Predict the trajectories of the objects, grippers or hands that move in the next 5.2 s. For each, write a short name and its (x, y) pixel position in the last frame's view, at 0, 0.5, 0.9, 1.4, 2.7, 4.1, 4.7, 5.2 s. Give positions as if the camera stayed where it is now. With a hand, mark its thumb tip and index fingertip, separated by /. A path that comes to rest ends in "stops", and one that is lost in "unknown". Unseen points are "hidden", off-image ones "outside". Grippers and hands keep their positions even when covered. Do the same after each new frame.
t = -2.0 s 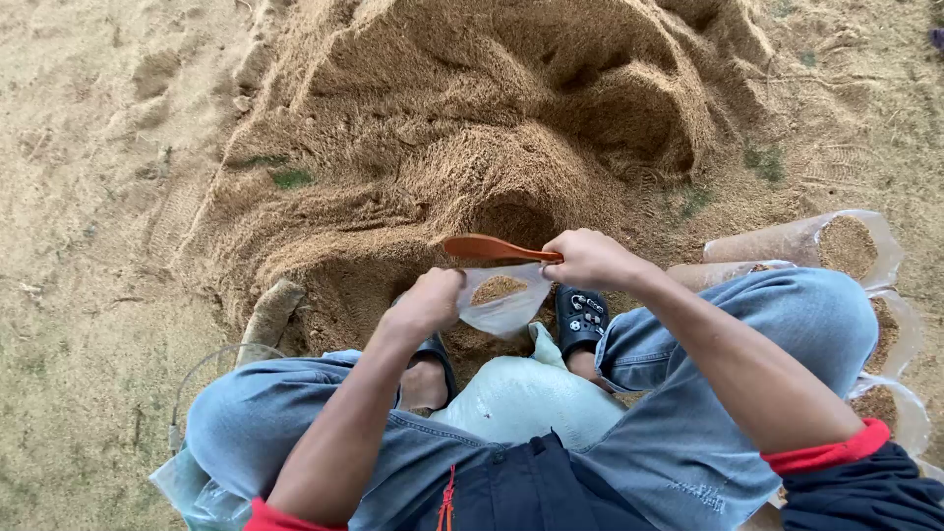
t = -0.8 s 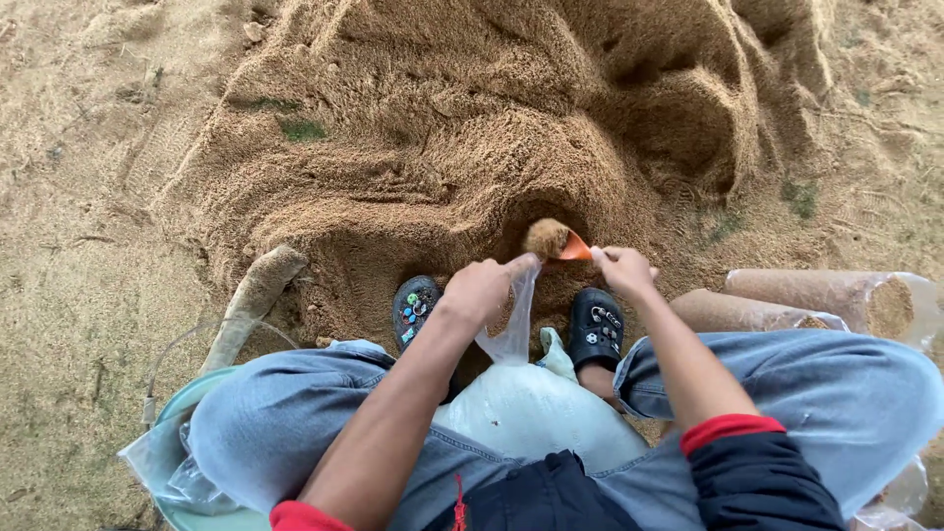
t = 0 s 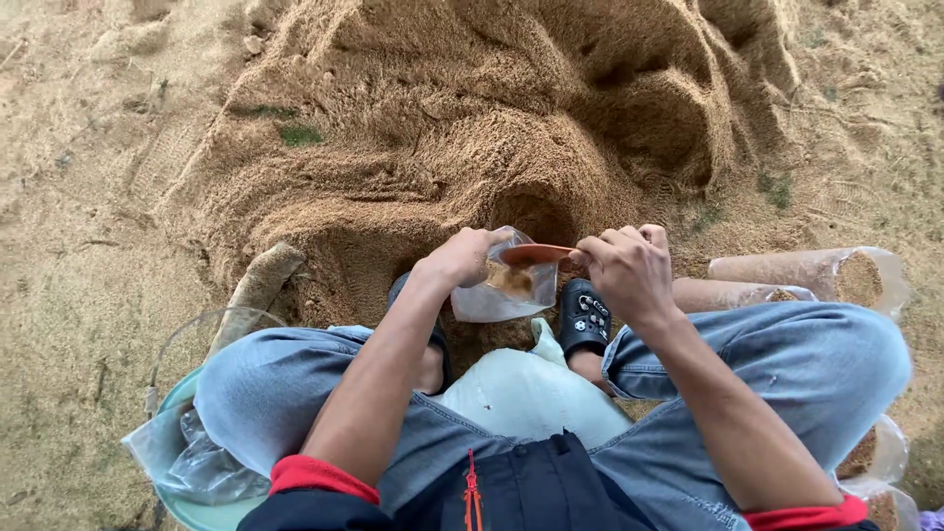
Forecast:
orange plastic spoon: (549, 254) (584, 217) (568, 198) (543, 183) (537, 257) (559, 252) (555, 221) (537, 155)
clear plastic bag of sawdust: (504, 285) (538, 266) (538, 252) (517, 250) (461, 186) (469, 182) (477, 180) (481, 182)
left hand: (479, 267)/(516, 238) (502, 261)/(537, 228) (488, 243)/(514, 200) (480, 255)/(497, 206) (423, 217)/(426, 146) (438, 214)/(435, 152) (441, 208)/(445, 147) (442, 208)/(448, 151)
right hand: (573, 250)/(582, 254) (585, 237)/(612, 233) (599, 239)/(594, 228) (582, 223)/(575, 216) (547, 259)/(545, 267) (570, 269)/(563, 262) (564, 227)/(566, 241) (550, 154)/(560, 168)

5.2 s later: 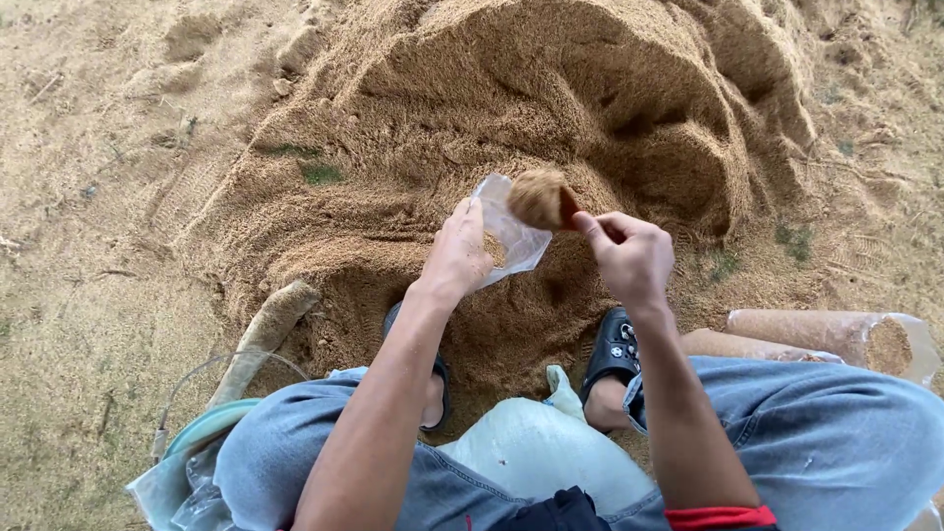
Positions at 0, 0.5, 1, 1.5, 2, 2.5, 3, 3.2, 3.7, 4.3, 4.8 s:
orange plastic spoon: (565, 211) (591, 261) (559, 288) (580, 205) (597, 248) (573, 298) (583, 224) (578, 203) (598, 254) (562, 298) (586, 214)
right hand: (578, 211)/(587, 224) (594, 290)/(592, 281) (567, 293)/(564, 304) (596, 208)/(589, 226) (606, 294)/(609, 267) (583, 319)/(576, 317) (597, 227)/(596, 257) (590, 208)/(589, 230) (596, 300)/(603, 279) (570, 310)/(563, 317) (593, 213)/(592, 237)

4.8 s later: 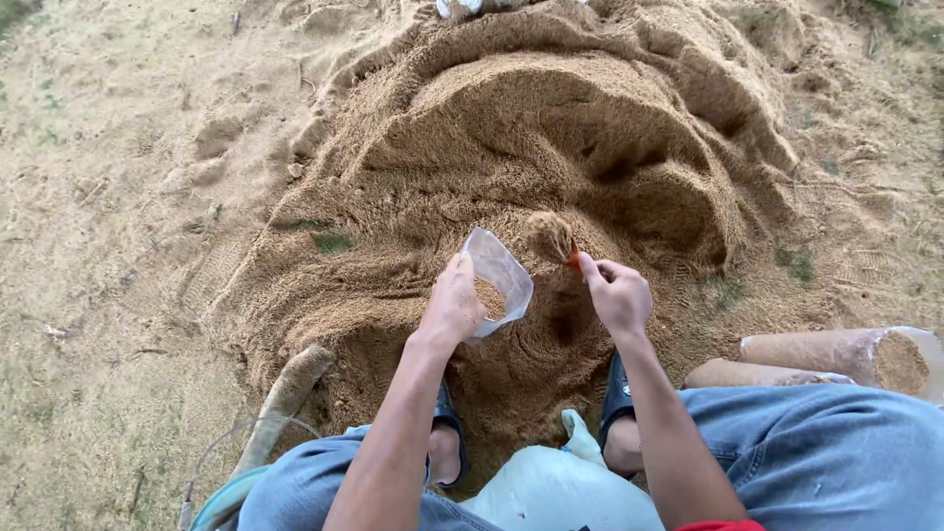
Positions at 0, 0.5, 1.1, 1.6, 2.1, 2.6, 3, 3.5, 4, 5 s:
orange plastic spoon: (572, 255) (600, 264) (566, 338) (573, 260) (581, 225) (567, 328) (564, 317) (548, 253) (615, 285) (572, 274)
right hand: (578, 254)/(581, 276) (609, 305)/(613, 283) (573, 353)/(571, 353) (581, 266)/(586, 292) (597, 264)/(595, 242) (580, 357)/(576, 351) (571, 326)/(572, 347) (562, 263)/(571, 278) (621, 331)/(626, 312) (585, 276)/(587, 303)

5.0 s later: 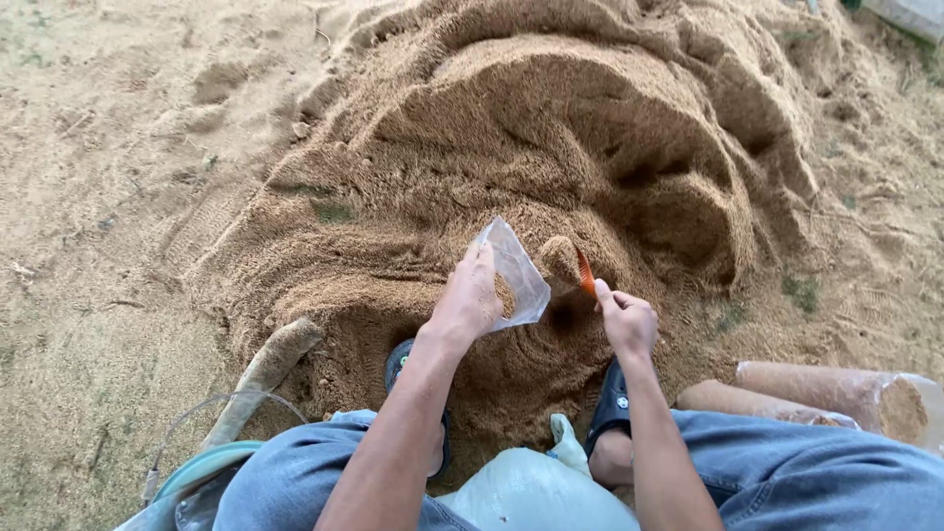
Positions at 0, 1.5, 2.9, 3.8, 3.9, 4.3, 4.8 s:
orange plastic spoon: (586, 276) (579, 291) (558, 350) (572, 231) (614, 218) (573, 329) (554, 347)
right hand: (599, 281)/(597, 308) (591, 303)/(593, 328) (568, 370)/(557, 366) (599, 262)/(601, 256) (622, 262)/(628, 244) (579, 371)/(579, 351) (564, 360)/(554, 368)

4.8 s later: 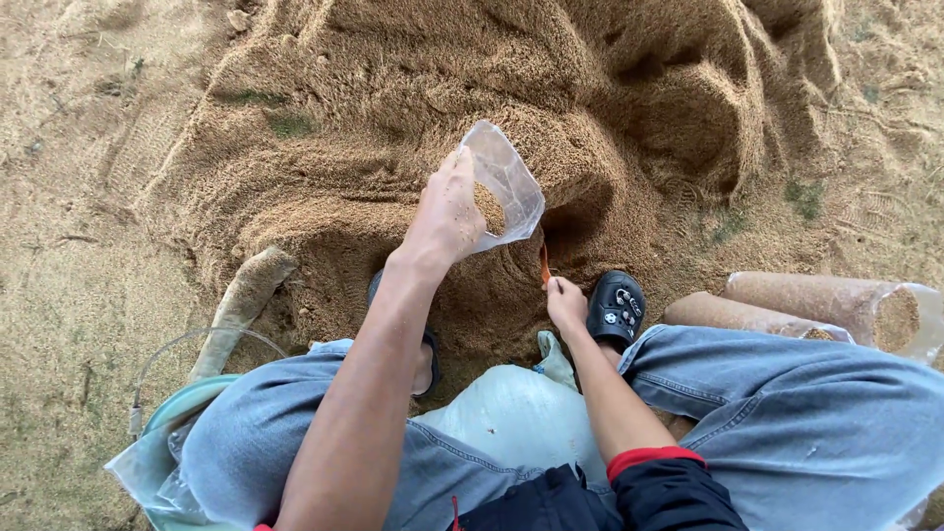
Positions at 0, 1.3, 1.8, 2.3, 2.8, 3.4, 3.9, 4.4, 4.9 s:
orange plastic spoon: (544, 265) (600, 230) (554, 259) (574, 200) (566, 139) (554, 249) (556, 245) (582, 168) (629, 148)
right hand: (554, 278)/(544, 286) (591, 277)/(599, 251) (562, 282)/(555, 280) (586, 200)/(582, 234) (596, 171)/(599, 170) (562, 273)/(559, 268) (569, 252)/(561, 274) (595, 170)/(592, 206) (625, 205)/(640, 180)

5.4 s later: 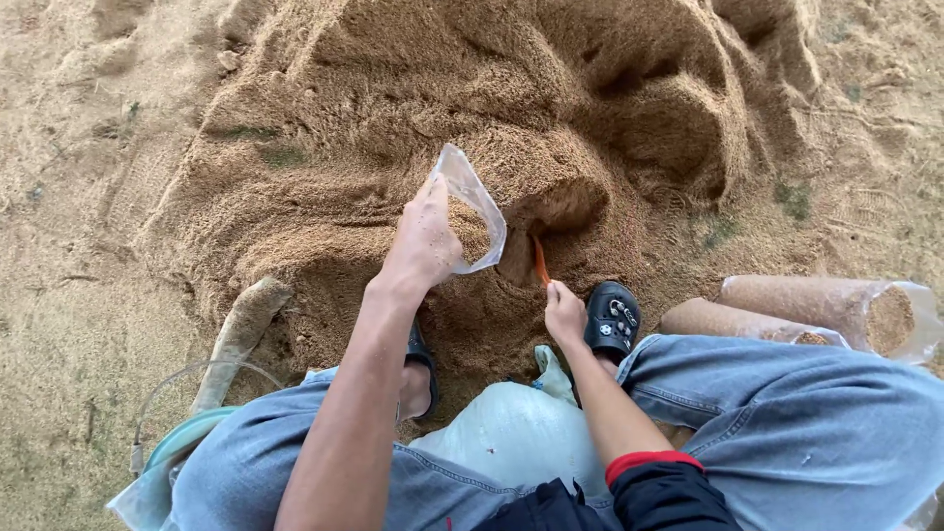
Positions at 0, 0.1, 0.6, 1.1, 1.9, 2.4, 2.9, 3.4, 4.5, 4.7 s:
orange plastic spoon: (540, 263) (567, 257) (547, 251) (557, 195) (513, 220) (528, 216) (533, 187) (506, 222) (517, 186) (512, 207)
clear plastic bag of sawdust: (468, 214) (470, 215) (473, 216) (491, 225) (484, 267) (490, 271) (484, 251) (480, 281) (484, 271) (467, 292)
left hand: (440, 238)/(443, 181) (439, 236)/(443, 181) (443, 236)/(444, 178) (453, 241)/(452, 179) (456, 280)/(424, 247) (445, 274)/(438, 289) (436, 253)/(437, 277) (454, 272)/(425, 285) (431, 246)/(431, 264) (418, 268)/(417, 288)
right hand: (553, 284)/(546, 284) (574, 283)/(563, 284) (555, 258)/(556, 282) (580, 204)/(594, 237) (525, 263)/(528, 269) (537, 259)/(542, 253) (534, 238)/(541, 237) (519, 265)/(525, 264) (524, 244)/(530, 238) (508, 267)/(535, 245)

